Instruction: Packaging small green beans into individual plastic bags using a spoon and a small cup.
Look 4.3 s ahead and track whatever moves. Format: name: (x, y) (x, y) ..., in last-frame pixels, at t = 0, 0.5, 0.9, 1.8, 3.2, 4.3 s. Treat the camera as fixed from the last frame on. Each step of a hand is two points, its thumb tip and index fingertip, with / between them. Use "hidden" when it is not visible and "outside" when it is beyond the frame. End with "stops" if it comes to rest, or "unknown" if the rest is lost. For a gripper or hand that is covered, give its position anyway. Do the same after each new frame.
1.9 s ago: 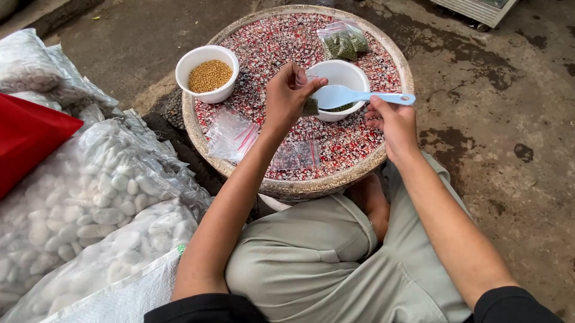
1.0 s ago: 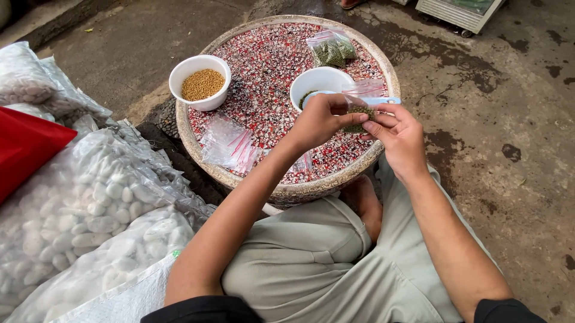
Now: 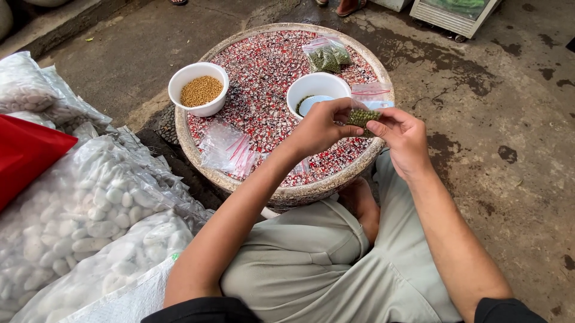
small zip bag filled with green beans: (365, 111) (366, 116) (367, 121) (362, 115) (361, 121) (354, 125)
left hand: (363, 135)/(365, 112) (360, 126)/(364, 110) (363, 129)/(364, 115) (362, 119)/(365, 107) (359, 129)/(362, 116) (351, 125)/(354, 121)
right hand: (363, 123)/(372, 114) (362, 126)/(373, 115) (364, 124)/(373, 114) (359, 130)/(364, 124) (357, 129)/(367, 124) (358, 136)/(360, 121)

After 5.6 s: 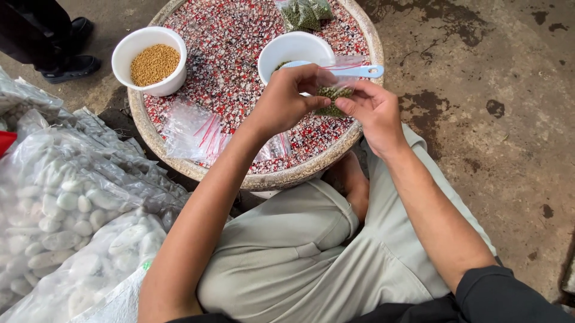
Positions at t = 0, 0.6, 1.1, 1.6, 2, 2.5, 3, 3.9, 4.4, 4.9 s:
small zip bag filled with green beans: (337, 90) (327, 83) (332, 93) (336, 99) (337, 94) (333, 87) outside (311, 18) stops
small clear zip bag: (273, 147) (273, 147) (273, 147) (273, 147) (273, 147) (273, 147) (273, 147) (273, 147) (268, 144) (259, 142)
left hand: (326, 106)/(331, 84) (330, 66)/(328, 83) (338, 86)/(337, 84) (333, 78)/(340, 74) (337, 78)/(342, 74) (329, 65)/(335, 60) (237, 30)/(241, 18) (195, 64)/(199, 59) (199, 121)/(192, 114) (222, 137)/(215, 132)
right hand: (338, 103)/(341, 85) (330, 112)/(331, 103) (336, 97)/(339, 87) (357, 79)/(356, 79) (359, 77)/(356, 79) (339, 83)/(337, 79) outside (264, 147)/(263, 127) (272, 143)/(267, 129) (258, 125)/(253, 121)

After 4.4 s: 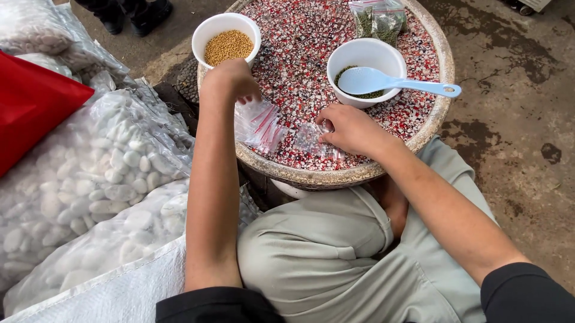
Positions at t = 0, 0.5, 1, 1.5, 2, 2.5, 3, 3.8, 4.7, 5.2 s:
small clear zip bag: (316, 139) (312, 136) (312, 123) (323, 108) (359, 97) (360, 102) (377, 109) (380, 115) (382, 123) (382, 117)
left hand: (257, 105)/(251, 97) (278, 124)/(270, 118) (310, 116)/(311, 109) (248, 118)/(260, 107) (360, 103)/(368, 89) (357, 104)/(358, 96) (383, 108)/(365, 103) (380, 109)/(368, 112) (384, 114)/(366, 107) (372, 100)/(376, 92)
right hand: (324, 139)/(321, 124) (318, 118)/(314, 114) (326, 115)/(323, 97) (339, 101)/(338, 89) (374, 84)/(376, 76) (381, 111)/(373, 105) (385, 108)/(380, 105) (387, 119)/(389, 107) (384, 117)/(391, 115) (386, 122)/(401, 111)

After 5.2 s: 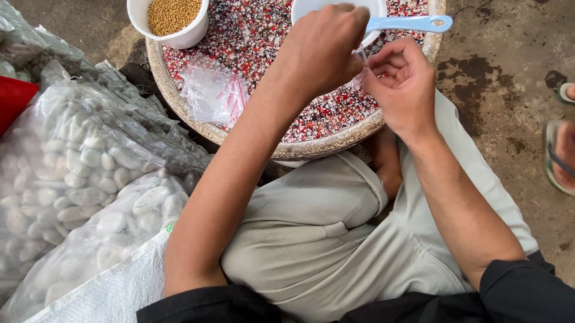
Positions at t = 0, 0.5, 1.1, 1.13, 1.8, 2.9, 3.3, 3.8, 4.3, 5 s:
light blue plastic spoon: (382, 23) (382, 23) (382, 23) (382, 23) (382, 23) (387, 57) (401, 49) (391, 48) (427, 32) (434, 28)
small clear zip bag: (359, 70) (334, 82) (366, 40) (366, 39) (323, 24) (300, 29) (305, 39) (305, 37) (325, 13) (333, 46)
left hand: (344, 50)/(345, 40) (338, 44)/(334, 37) (370, 74)/outside (372, 73)/outside (349, 29)/outside (325, 43)/outside (330, 57)/(321, 10) (332, 53)/(321, 5) (344, 29)/outside (351, 65)/(339, 17)
right hand: (364, 75)/(378, 59) (335, 93)/(340, 72) (370, 58)/(372, 48) (372, 57)/(372, 48) (358, 72)/(355, 39) (395, 60)/(395, 70) (404, 52)/(407, 40) (395, 50)/(399, 39) (444, 32)/(447, 22) (442, 39)/(458, 17)

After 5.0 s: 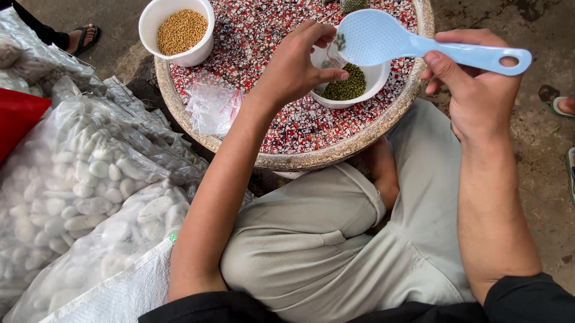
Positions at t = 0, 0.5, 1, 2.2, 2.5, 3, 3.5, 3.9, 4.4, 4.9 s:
light blue plastic spoon: (422, 47) (406, 61) (387, 73) (429, 41) (428, 43) (425, 54) (396, 65) (389, 67) (420, 50) (429, 48)
small clear zip bag: (329, 63) (318, 49) (318, 47) (324, 58) (328, 61) (320, 53) (318, 51) (316, 45) (315, 48) (329, 60)
left hand: (346, 80)/(334, 36) (334, 51)/(319, 11) (335, 47)/(317, 7) (336, 68)/(327, 25) (342, 80)/(333, 34) (335, 51)/(322, 15) (332, 48)/(316, 13) (330, 42)/(314, 6) (328, 44)/(314, 9) (347, 80)/(336, 34)
right hand: (430, 57)/(444, 37) (402, 72)/(406, 58) (385, 78)/(391, 66) (445, 43)/(450, 31) (436, 49)/(451, 32) (422, 64)/(428, 48) (395, 73)/(402, 55) (390, 68)/(395, 58) (433, 48)/(436, 38) (426, 58)/(444, 38)

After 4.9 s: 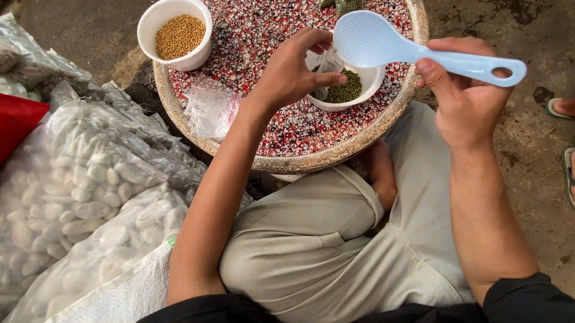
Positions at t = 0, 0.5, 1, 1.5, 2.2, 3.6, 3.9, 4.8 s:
light blue plastic spoon: (422, 55) (376, 79) (381, 75) (381, 76) (421, 51) (418, 58) (433, 53) (398, 67)
small clear zip bag: (326, 66) (311, 45) (311, 53) (310, 53) (318, 62) (327, 71) (324, 63) (316, 51)
left hand: (344, 86)/(333, 42) (325, 49)/(311, 16) (324, 49)/(309, 15) (323, 51)/(308, 18) (329, 66)/(320, 32) (346, 83)/(335, 42) (340, 70)/(331, 33) (332, 55)/(316, 18)
right hand: (420, 64)/(436, 45) (377, 87)/(380, 71) (378, 81)/(383, 67) (382, 76)/(387, 66) (437, 50)/(444, 41) (417, 71)/(431, 53) (436, 56)/(446, 41) (400, 67)/(408, 59)

